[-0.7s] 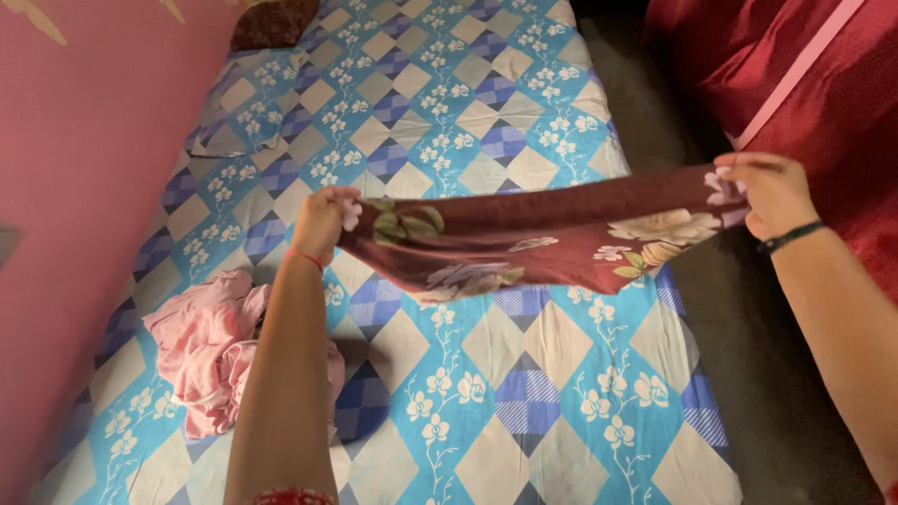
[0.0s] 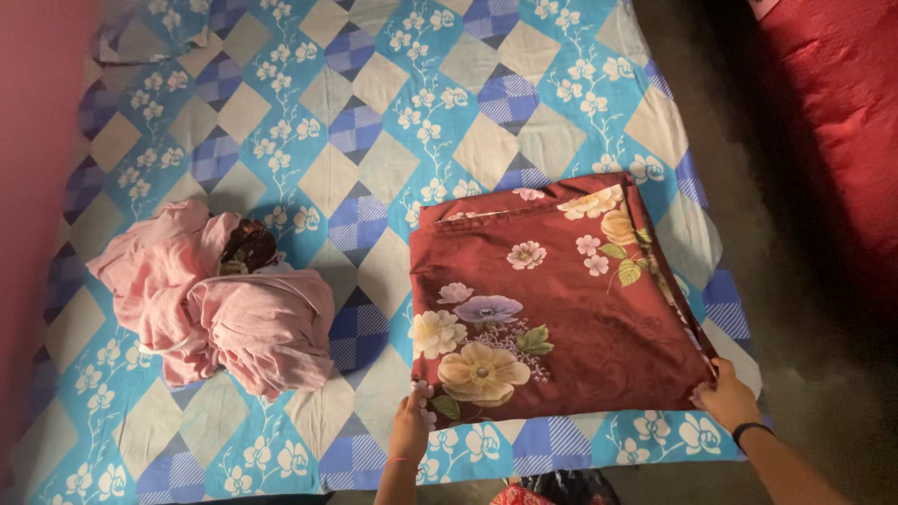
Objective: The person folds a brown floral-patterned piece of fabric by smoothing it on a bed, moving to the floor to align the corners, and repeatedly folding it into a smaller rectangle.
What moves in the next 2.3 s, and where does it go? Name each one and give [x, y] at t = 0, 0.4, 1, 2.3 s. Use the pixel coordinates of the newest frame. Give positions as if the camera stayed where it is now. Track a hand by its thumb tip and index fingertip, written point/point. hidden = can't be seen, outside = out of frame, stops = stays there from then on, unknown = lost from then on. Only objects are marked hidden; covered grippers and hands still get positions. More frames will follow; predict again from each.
brown floral fabric: [554, 302] [544, 324] [531, 320] [525, 299]
left hand: [421, 405]/[428, 392] [436, 418]/[419, 403] [414, 282]/[404, 282] [409, 257]/[401, 260]
right hand: [695, 385]/[714, 358] [661, 397]/[695, 367] [605, 243]/[638, 224] [607, 228]/[610, 208]

